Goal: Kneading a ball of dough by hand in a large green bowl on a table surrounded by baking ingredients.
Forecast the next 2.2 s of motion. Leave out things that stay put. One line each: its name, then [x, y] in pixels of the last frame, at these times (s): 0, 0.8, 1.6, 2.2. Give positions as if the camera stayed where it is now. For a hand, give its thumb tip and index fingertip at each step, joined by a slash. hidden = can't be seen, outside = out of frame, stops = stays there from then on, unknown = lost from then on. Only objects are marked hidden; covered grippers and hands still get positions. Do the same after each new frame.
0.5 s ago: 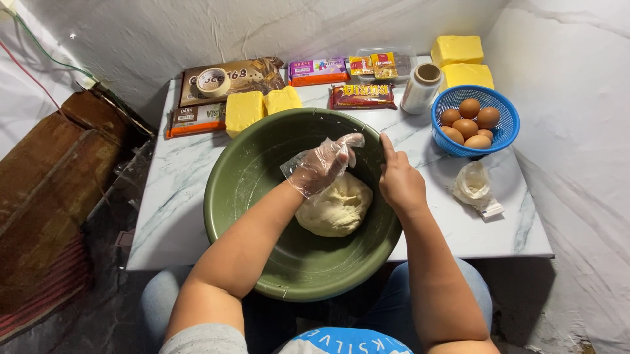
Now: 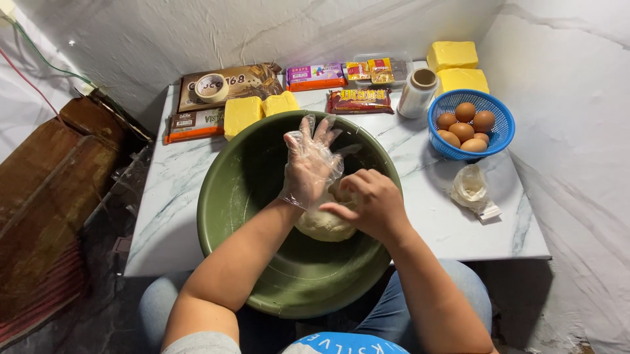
left hand: [282, 132]/[304, 116] [299, 128]/[325, 101] [297, 121]/[306, 96] [297, 127]/[314, 90]
right hand: [324, 203]/[343, 187] [324, 203]/[337, 192] [335, 192]/[333, 187] [314, 229]/[317, 223]

